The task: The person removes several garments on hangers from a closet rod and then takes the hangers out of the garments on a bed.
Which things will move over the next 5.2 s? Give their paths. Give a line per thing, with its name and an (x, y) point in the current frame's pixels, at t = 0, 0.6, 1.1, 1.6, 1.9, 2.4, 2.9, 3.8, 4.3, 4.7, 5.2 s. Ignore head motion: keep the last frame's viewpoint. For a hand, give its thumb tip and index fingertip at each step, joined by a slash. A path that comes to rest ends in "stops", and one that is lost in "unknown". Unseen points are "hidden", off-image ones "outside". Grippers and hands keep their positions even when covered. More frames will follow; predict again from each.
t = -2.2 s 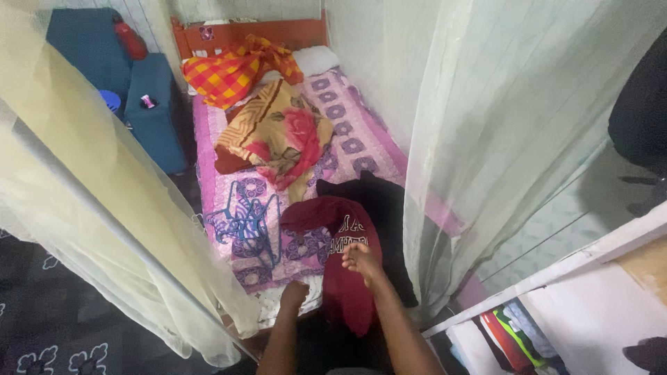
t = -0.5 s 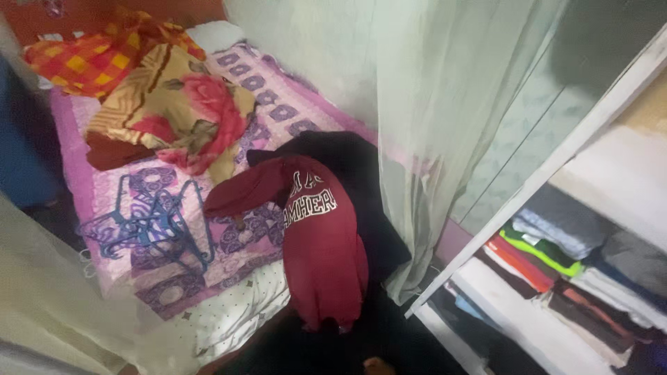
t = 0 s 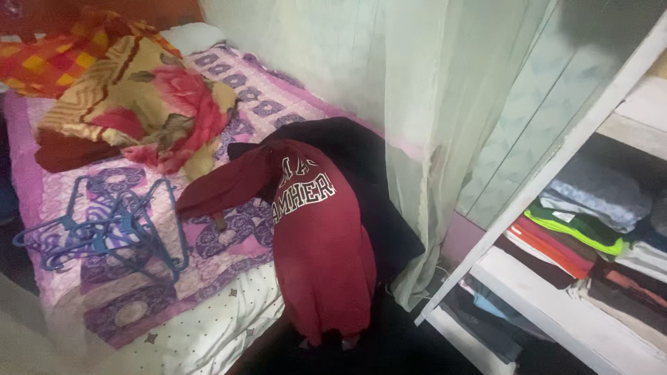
black garment: (292, 361) outside outside hidden hidden hidden hidden hidden hidden hidden outside
left hand: (337, 272)/(335, 267) (327, 323)/(322, 311) (257, 200)/(256, 183) unknown

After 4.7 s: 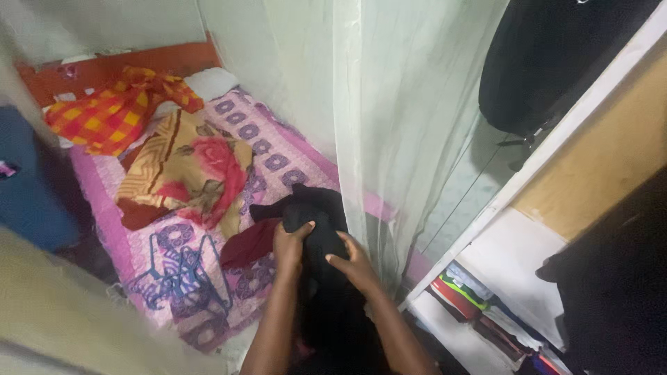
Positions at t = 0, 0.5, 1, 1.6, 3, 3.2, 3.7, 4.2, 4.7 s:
black garment: (328, 286) (306, 226) (297, 251) stops
black zip jacket: (615, 276) (615, 276) (615, 276) (615, 276) outside outside outside outside outside
left hand: (311, 224)/(306, 217) (288, 173)/(270, 177) (392, 301)/(384, 293) outside outside outside outside outside outside
right hand: (328, 257)/(330, 235) (399, 262)/(408, 239) (502, 277)/(514, 267) outside outside outside outside outside outside

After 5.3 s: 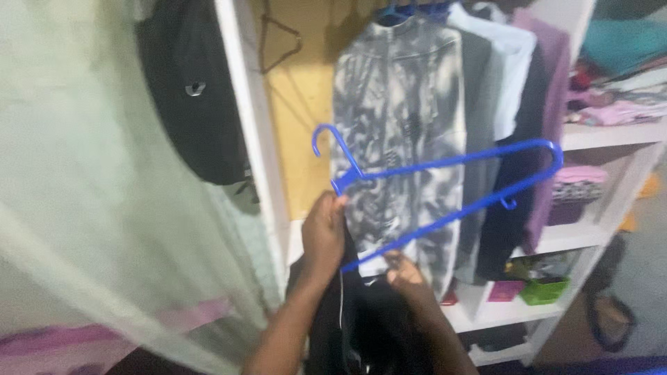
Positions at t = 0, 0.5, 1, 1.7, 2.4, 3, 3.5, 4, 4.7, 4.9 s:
black zip jacket: (365, 328) outside outside outside outside outside outside outside outside outside
royal blue plastic hanger: (406, 193) (297, 290) (222, 349) outside outside outside outside outside outside hidden
left hand: (341, 196)/(337, 203) (256, 310)/(255, 311) outside outside outside outside outside outside outside outside
right hand: (392, 273)/(388, 256) (298, 371)/(296, 356) outside outside outside outside outside outside outside outside

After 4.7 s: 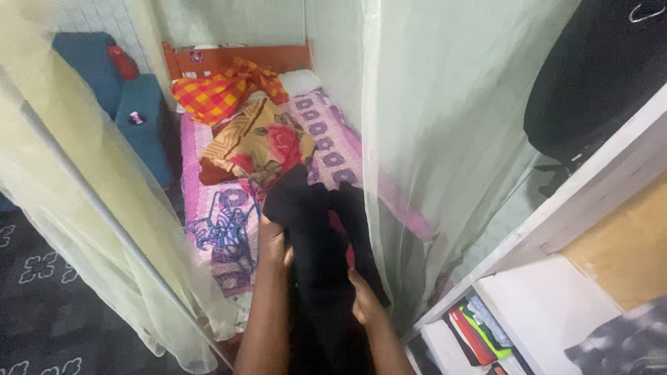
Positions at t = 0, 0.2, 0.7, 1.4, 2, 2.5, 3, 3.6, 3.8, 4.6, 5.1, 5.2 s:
black zip jacket: (318, 271) (308, 268) (273, 288) (285, 304) (293, 323) (301, 349) (290, 347) (273, 344) (278, 335) (307, 305) (334, 255) (341, 253)
left hand: (288, 203)/(285, 183) (267, 209)/(272, 190) (221, 226)/(230, 206) (228, 242)/(196, 221) (259, 310)/(256, 260) (277, 300)/(275, 284) (258, 298)/(253, 284) (226, 282)/(214, 287) (234, 276)/(222, 283) (286, 250)/(279, 249) (314, 255)/(305, 235) (317, 244)/(310, 225)
right hand: (348, 270)/(347, 265) (350, 274)/(340, 267) (291, 274)/(289, 259) (309, 297)/(317, 284) (308, 279)/(314, 257) (288, 321)/(304, 274) (301, 313)/(309, 293) (268, 305)/(276, 297) (281, 304)/(293, 293) (297, 279)/(307, 269) (317, 240)/(321, 235) (322, 241)/(329, 231)

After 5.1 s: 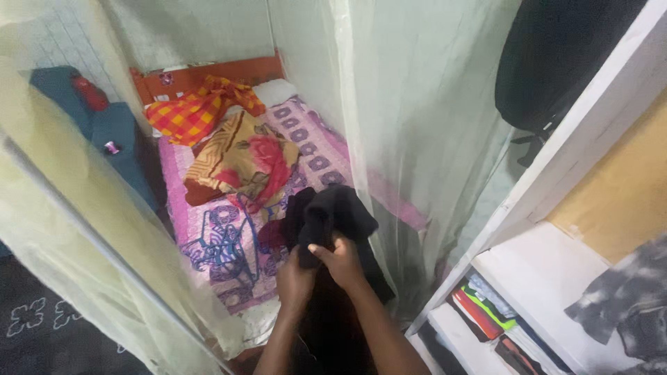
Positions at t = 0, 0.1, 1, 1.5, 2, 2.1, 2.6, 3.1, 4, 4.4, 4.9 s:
black zip jacket: (331, 260) (338, 257) (319, 192) (325, 195) (311, 230) stops
left hand: (312, 262)/(301, 244) (314, 252)/(304, 233) (310, 160)/(304, 154) (318, 151)/(314, 153) (342, 222)/(339, 225) (346, 227)/(342, 227) (368, 255)/(369, 259) (420, 292)/(424, 296) outside outside outside
right hand: (313, 248)/(317, 242) (319, 248)/(325, 237) (317, 216)/(337, 187) (315, 213)/(335, 188) (314, 226)/(332, 205) (318, 230)/(334, 208) (348, 268)/(363, 248) (410, 300)/(420, 288) outside outside outside

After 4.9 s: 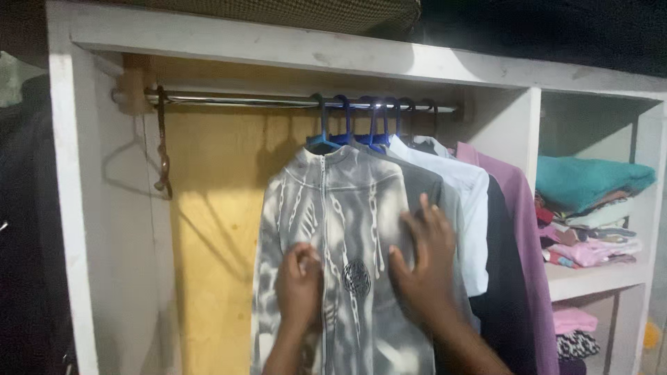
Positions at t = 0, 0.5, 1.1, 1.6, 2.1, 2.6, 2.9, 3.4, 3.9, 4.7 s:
grey and white patterned zip top: (339, 266) (356, 249) (373, 243) (395, 296) outside outside outside hidden hidden hidden
light blue plastic hanger: (324, 143) (331, 144) (350, 122) (372, 180) (417, 322) outside hidden outside hidden outside
left hand: (315, 259)/(311, 253) (309, 192)/(292, 160) (318, 174)/(307, 139) (327, 242)/(310, 195) (324, 371)/(326, 305) outside unknown
right hand: (391, 252)/(400, 218) (392, 171)/(399, 160) (421, 147)/(431, 145) (478, 221)/(480, 222) (469, 366)/(448, 337) outside unknown

